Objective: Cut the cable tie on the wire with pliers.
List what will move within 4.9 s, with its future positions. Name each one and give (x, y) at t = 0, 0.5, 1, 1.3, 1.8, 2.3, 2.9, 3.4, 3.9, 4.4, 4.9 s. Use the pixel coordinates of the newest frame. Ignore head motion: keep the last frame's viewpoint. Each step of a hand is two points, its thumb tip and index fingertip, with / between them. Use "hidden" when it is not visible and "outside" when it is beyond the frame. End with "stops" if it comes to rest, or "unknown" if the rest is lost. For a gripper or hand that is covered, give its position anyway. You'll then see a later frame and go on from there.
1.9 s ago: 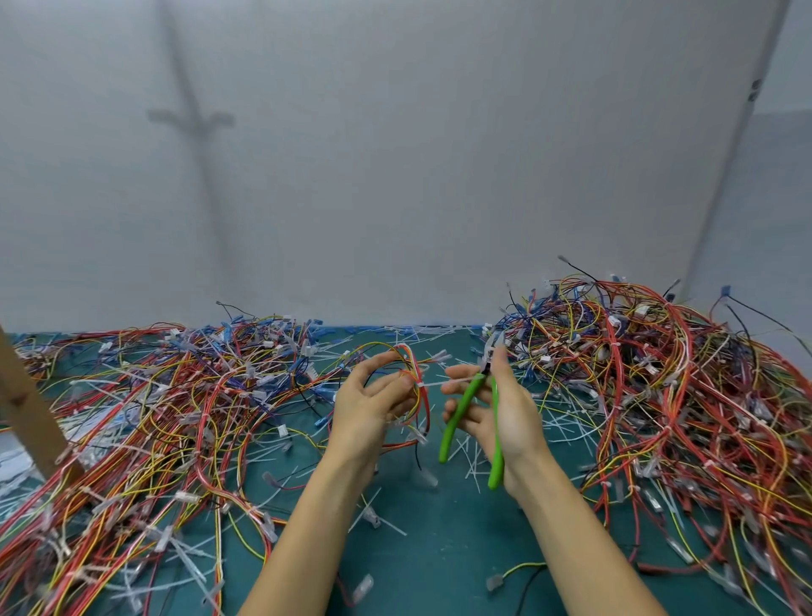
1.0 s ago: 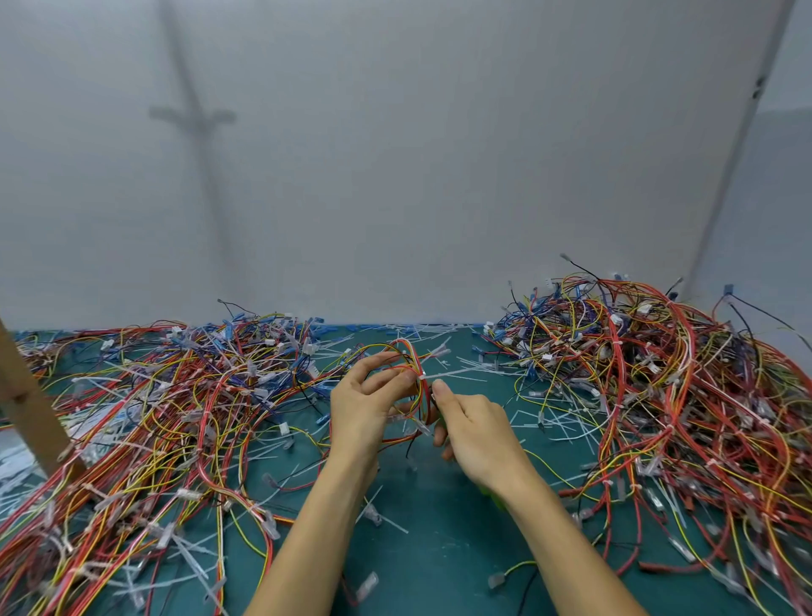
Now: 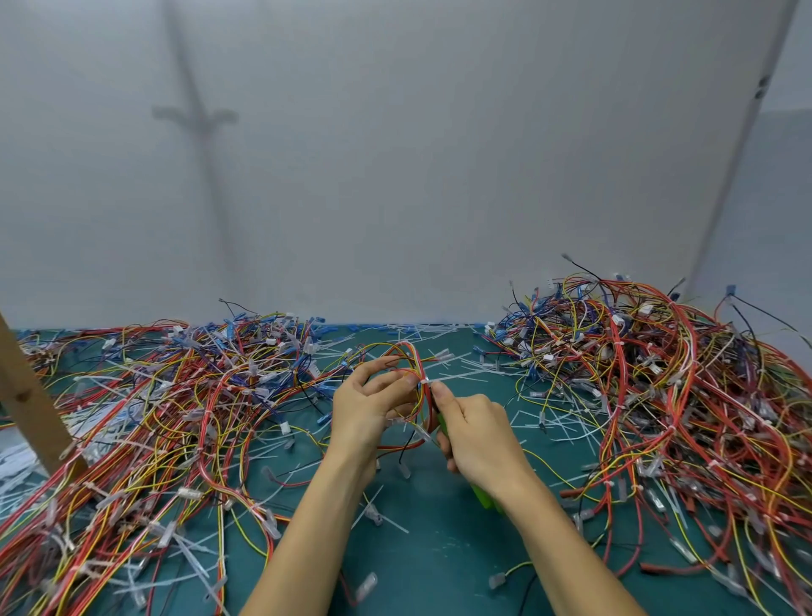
green-handled cutting pliers: (457, 445) (469, 411) (476, 405) (475, 407) (477, 414) (472, 432) (435, 393) (436, 390) (455, 391) (477, 403) (483, 400)
multicolored wire harness: (415, 384) (414, 379) (421, 380) (419, 379) (408, 375) (396, 371) (410, 375) (412, 376) (406, 370) (427, 372) (436, 370)
left hand: (415, 377)/(400, 359) (413, 374)/(392, 353) (429, 381)/(399, 366) (425, 377)/(394, 368) (413, 369)/(378, 364) (393, 358)/(358, 362) (417, 371)/(382, 368) (418, 371)/(392, 361) (411, 363)/(385, 356) (411, 356)/(408, 348) (414, 355)/(425, 359)
right hand: (436, 376)/(443, 443) (445, 363)/(430, 394) (448, 377)/(440, 386) (447, 368)/(437, 387) (473, 357)/(443, 402) (466, 370)/(444, 420) (442, 375)/(437, 418) (440, 374)/(435, 426) (438, 370)/(439, 416) (441, 379)/(441, 387) (450, 373)/(452, 379)

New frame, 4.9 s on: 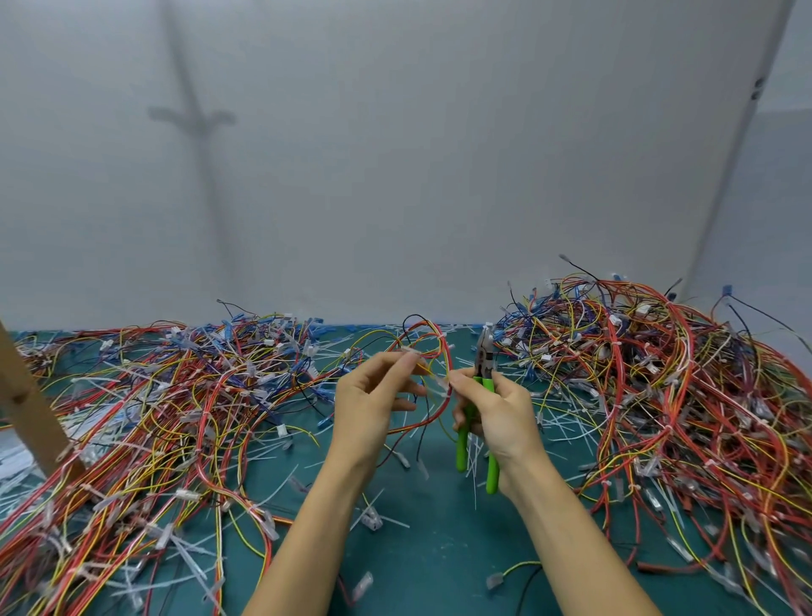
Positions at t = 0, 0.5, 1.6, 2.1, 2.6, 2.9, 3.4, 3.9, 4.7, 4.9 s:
green-handled cutting pliers: (481, 400) (483, 401) (483, 403) (488, 401) (451, 406) (447, 400) (448, 401) (451, 397) (480, 402) (503, 393)
multicolored wire harness: (434, 371) (441, 369) (417, 364) (412, 365) (397, 360) (404, 360) (409, 361) (409, 361) (443, 355) (469, 354)
left hand: (411, 356)/(423, 360) (446, 391)/(445, 396) (425, 375)/(442, 372) (417, 376)/(424, 380) (404, 367)/(407, 361) (413, 369)/(413, 362) (419, 373)/(419, 366) (419, 371)/(422, 364) (391, 368)/(391, 347) (391, 367)/(390, 353)
right hand: (448, 374)/(450, 380) (453, 371)/(456, 376) (449, 371)/(453, 380) (459, 369)/(454, 363) (421, 385)/(444, 422) (430, 377)/(440, 413) (431, 379)/(441, 420) (437, 373)/(443, 425) (445, 367)/(447, 371) (477, 351)/(476, 354)

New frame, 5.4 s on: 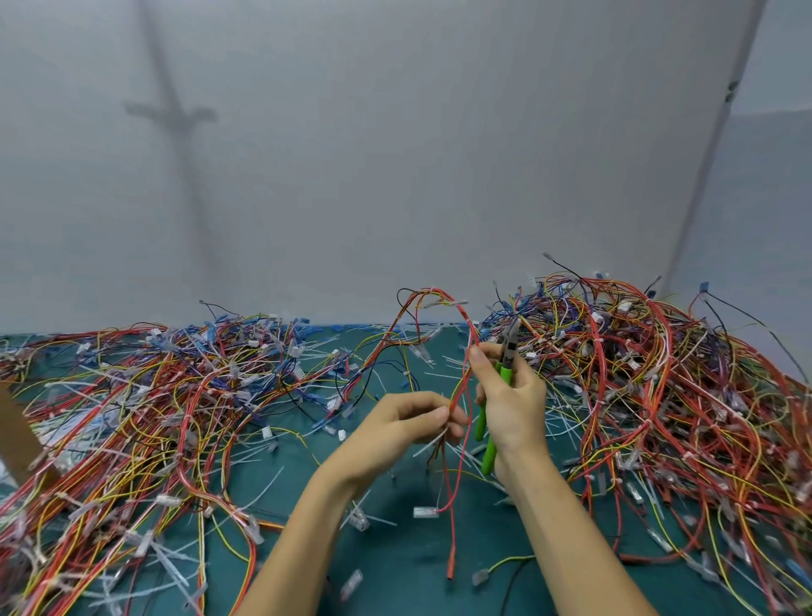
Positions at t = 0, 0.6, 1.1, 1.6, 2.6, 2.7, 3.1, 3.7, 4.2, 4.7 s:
green-handled cutting pliers: (501, 387) (466, 407) (470, 406) (477, 402) (453, 392) (457, 392) (470, 398) (479, 401) (474, 413) (462, 380)
multicolored wire harness: (461, 362) (409, 362) (410, 363) (398, 360) (400, 357) (402, 358) (407, 365) (419, 363) (400, 361) (400, 359)
left hand: (447, 413)/(463, 422) (408, 372)/(418, 373) (406, 370)/(416, 374) (396, 361)/(410, 362) (407, 376)/(414, 378) (407, 376)/(416, 379) (402, 388)/(414, 395) (425, 370)/(443, 374) (398, 362)/(404, 370) (404, 363)/(409, 367)
right hand: (472, 346)/(473, 349) (425, 389)/(431, 395) (420, 387)/(442, 393) (439, 388)/(453, 386) (429, 379)/(435, 392) (429, 374)/(437, 390) (437, 364)/(440, 376) (449, 367)/(450, 369) (478, 351)/(451, 372) (447, 360)/(446, 397)

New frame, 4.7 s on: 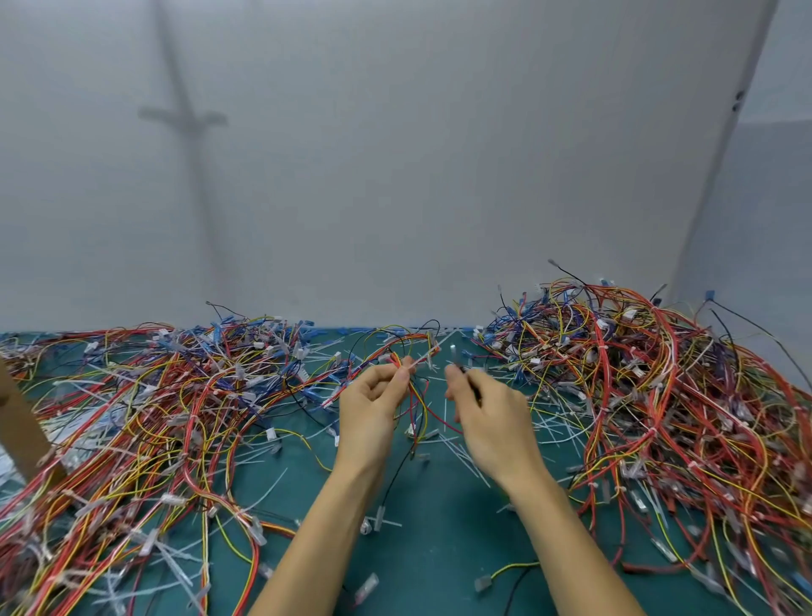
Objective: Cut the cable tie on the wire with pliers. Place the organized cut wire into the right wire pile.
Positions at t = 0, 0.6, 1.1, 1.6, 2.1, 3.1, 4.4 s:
green-handled cutting pliers: (467, 385) (447, 404) (450, 403) (511, 447) (499, 472) stops
multicolored wire harness: (405, 363) (407, 364) (406, 363) (384, 377) (403, 377) (391, 418) (450, 395)
left hand: (408, 367)/(414, 371) (413, 375)/(416, 370) (405, 372)/(416, 371) (351, 374)/(374, 380) (392, 402)/(418, 371) (388, 368)/(405, 380) (447, 423)/(443, 408)
right hand: (452, 365)/(450, 402) (422, 386)/(444, 428) (428, 379)/(441, 427) (460, 423)/(483, 411) (469, 384)/(467, 388) (423, 446)/(406, 442) (452, 368)/(454, 357)

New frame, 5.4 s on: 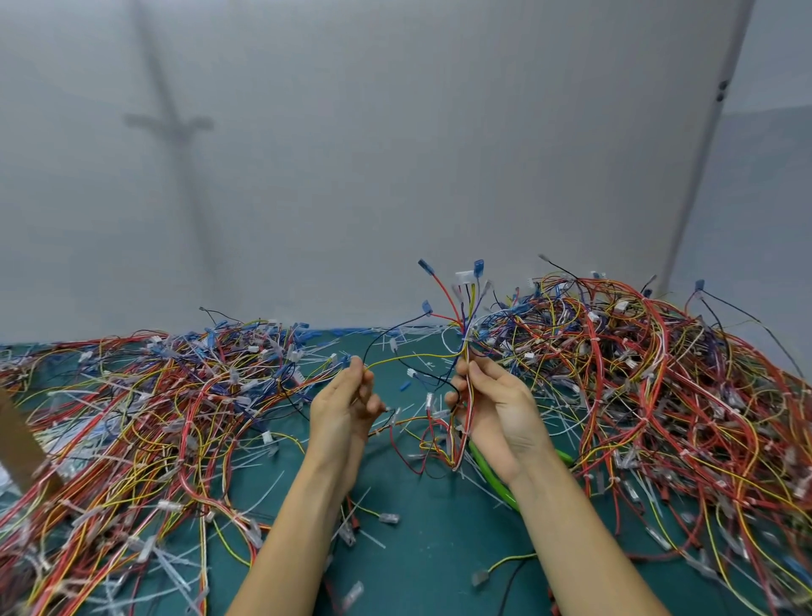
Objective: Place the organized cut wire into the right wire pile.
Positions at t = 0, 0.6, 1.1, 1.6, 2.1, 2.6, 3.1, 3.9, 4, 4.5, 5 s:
multicolored wire harness: (462, 387) (495, 399) (497, 400) (479, 401) (425, 375) (402, 387) (453, 386) (432, 360) (431, 358) (431, 357) (414, 380)
left hand: (361, 359)/(374, 373) (438, 423)/(443, 413) (364, 370)/(380, 385) (450, 412)/(446, 418) (428, 397)/(437, 388) (393, 368)/(399, 352) (435, 403)/(437, 403) (331, 363)/(361, 354) (331, 369)/(364, 348) (363, 383)/(374, 339) (268, 395)/(277, 375)
right hand: (462, 368)/(455, 353) (501, 352)/(498, 345) (512, 352)/(510, 343) (497, 351)/(500, 335) (445, 369)/(444, 331) (407, 408)/(400, 393) (471, 353)/(463, 338) (506, 353)/(493, 337) (508, 353)/(495, 337) (504, 353)/(491, 337) (490, 354)/(483, 338)

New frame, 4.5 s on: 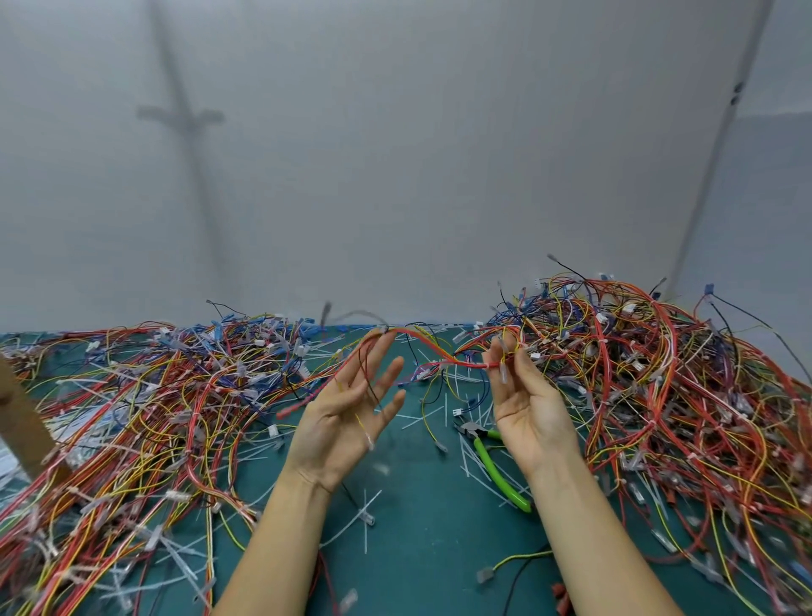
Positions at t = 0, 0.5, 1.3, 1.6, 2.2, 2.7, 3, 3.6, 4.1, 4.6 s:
multicolored wire harness: (439, 354) (422, 377) (408, 393) (447, 391) (457, 368) (433, 369) (461, 344) (530, 311) (536, 345) (552, 323)
left hand: (371, 379)/(383, 335) (275, 389)/(285, 369) (402, 373)/(414, 361) (436, 411)/(448, 390) (433, 409)/(423, 386) (455, 437)/(459, 405) (463, 448)/(449, 403) (384, 396)/(369, 369) (477, 327)/(472, 341) (447, 391)/(437, 372)
right hand: (513, 352)/(500, 336) (498, 353)/(492, 337) (427, 412)/(412, 407) (466, 351)/(448, 363) (459, 360)/(449, 352) (430, 371)/(427, 366) (462, 332)/(451, 325) (560, 245)/(536, 235) (529, 272)/(533, 251) (510, 302)/(513, 349)

